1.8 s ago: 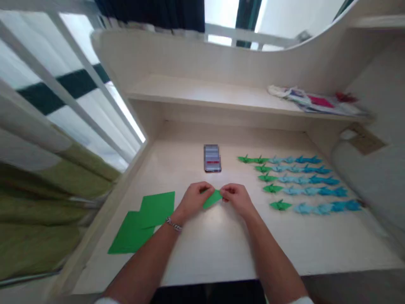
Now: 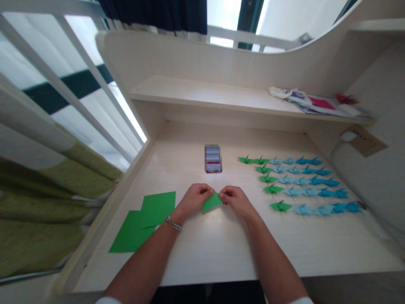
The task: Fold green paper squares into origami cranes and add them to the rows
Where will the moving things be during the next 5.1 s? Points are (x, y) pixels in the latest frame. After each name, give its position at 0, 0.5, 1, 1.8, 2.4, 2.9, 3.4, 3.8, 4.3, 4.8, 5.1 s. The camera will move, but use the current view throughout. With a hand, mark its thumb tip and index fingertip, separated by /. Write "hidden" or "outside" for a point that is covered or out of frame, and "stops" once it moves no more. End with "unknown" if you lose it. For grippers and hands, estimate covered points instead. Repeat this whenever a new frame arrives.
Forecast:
folded green origami paper: (212, 202) (215, 195) (218, 188) (213, 200) (213, 200) (213, 203) (213, 201) (213, 202) (212, 199) stops
left hand: (214, 190)/(214, 196) (217, 192)/(219, 187) (215, 189)/(213, 190) (212, 193)/(214, 192) (212, 194)/(215, 192) (215, 196)/(216, 193) (216, 193)/(216, 191) stops
right hand: (218, 195)/(220, 199) (221, 192)/(220, 195) (231, 181)/(226, 186) (225, 197)/(221, 192) (223, 197)/(219, 191) (218, 197)/(216, 194) (218, 195)/(216, 193) (218, 194)/(215, 194) (219, 194)/(217, 193) (219, 194)/(219, 191) (219, 196)/(219, 189)

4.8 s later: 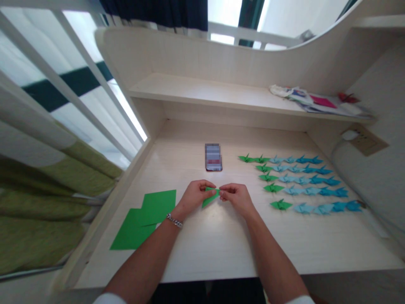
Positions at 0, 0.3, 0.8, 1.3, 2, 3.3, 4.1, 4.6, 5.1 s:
folded green origami paper: (211, 197) (211, 196) (211, 196) (212, 197) (214, 196) (212, 192) (212, 194) (217, 192) (219, 184)
left hand: (216, 192)/(215, 189) (216, 191)/(215, 188) (216, 192)/(216, 189) (215, 190)/(215, 188) (213, 185)/(215, 181) (210, 184)/(210, 187) (214, 185)/(213, 190) (215, 188)/(213, 182) (219, 196)/(216, 185)

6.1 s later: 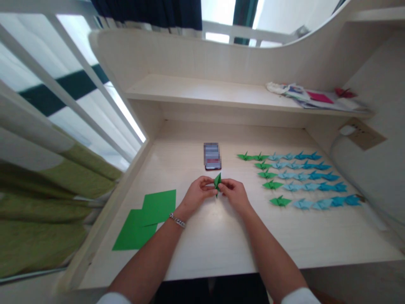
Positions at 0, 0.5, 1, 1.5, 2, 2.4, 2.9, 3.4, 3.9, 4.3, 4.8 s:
folded green origami paper: (218, 182) (222, 183) (220, 188) (220, 190) (219, 192) (216, 184) (217, 185) (217, 185) (217, 187) (218, 187) (220, 185)
left hand: (217, 192)/(213, 182) (216, 185)/(217, 180) (215, 185)/(215, 183) (216, 188)/(215, 185) (215, 188)/(213, 184) (210, 182)/(206, 179) (218, 191)/(216, 184) (218, 188)/(217, 183) (220, 189)/(219, 187) (216, 183)/(215, 189) (222, 193)/(219, 191)
right hand: (219, 186)/(217, 183) (225, 186)/(220, 183) (222, 189)/(216, 184) (220, 190)/(218, 187) (218, 190)/(217, 188) (226, 178)/(221, 180) (223, 184)/(225, 175) (223, 182)/(223, 179) (223, 182)/(222, 179) (224, 181)/(222, 180) (227, 179)/(225, 178)

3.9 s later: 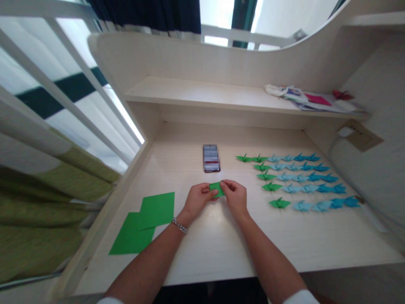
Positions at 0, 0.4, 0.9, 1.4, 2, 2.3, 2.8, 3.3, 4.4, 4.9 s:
left hand: (219, 191)/(218, 189) (215, 186)/(214, 191) (221, 195)/(218, 193) (218, 192)/(216, 188) (220, 192)/(216, 189) (219, 192)/(216, 190) (216, 188)/(216, 188) (214, 186)/(214, 187) (211, 182)/(210, 180) (214, 179)/(212, 180)
right hand: (222, 184)/(221, 181) (223, 184)/(221, 182) (226, 182)/(224, 180) (217, 189)/(220, 183) (219, 188)/(222, 184) (220, 188)/(222, 183) (220, 187)/(220, 183) (223, 182)/(223, 191) (224, 183)/(224, 190) (219, 183)/(219, 186)

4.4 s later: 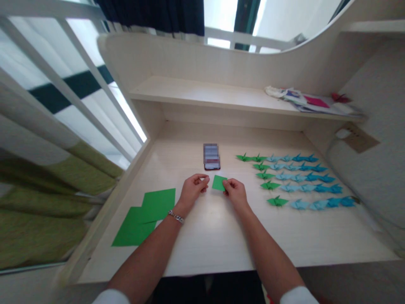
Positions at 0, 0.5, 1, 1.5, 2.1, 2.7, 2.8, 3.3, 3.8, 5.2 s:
folded green origami paper: (219, 183) (215, 184) (216, 187) (216, 190) stops
left hand: (211, 180)/(210, 178) (214, 177)/(212, 178) (216, 183)/(215, 182) (214, 186)/(215, 184) (213, 187)/(214, 185) (215, 189)/(216, 187) (214, 189)/(216, 186) (212, 183)/(216, 182) (216, 185)/(215, 184) (215, 185)/(214, 179)
right hand: (224, 181)/(224, 188) (219, 181)/(219, 184) (219, 184)/(218, 185) (219, 187)/(217, 183) (218, 189)/(217, 184) stops

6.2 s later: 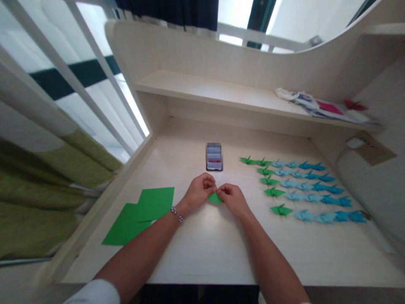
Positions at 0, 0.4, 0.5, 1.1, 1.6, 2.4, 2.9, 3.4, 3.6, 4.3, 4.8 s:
folded green origami paper: (215, 198) (214, 195) (215, 195) (217, 196) (215, 199) (220, 199) (215, 183) (217, 185) (217, 189) (215, 194) (217, 193)
left hand: (218, 190)/(214, 183) (217, 188)/(211, 180) (217, 187)/(211, 180) (215, 186)/(214, 178) (216, 191)/(216, 193) (211, 192)/(212, 195) (220, 191)/(218, 190) stops
right hand: (218, 192)/(217, 195) (220, 192)/(221, 198) (221, 191)/(221, 198) (220, 192)/(219, 195) (222, 196)/(219, 198) (224, 193)/(224, 195) (222, 184)/(221, 186) (221, 187)/(221, 186) (222, 190)/(224, 189) stops

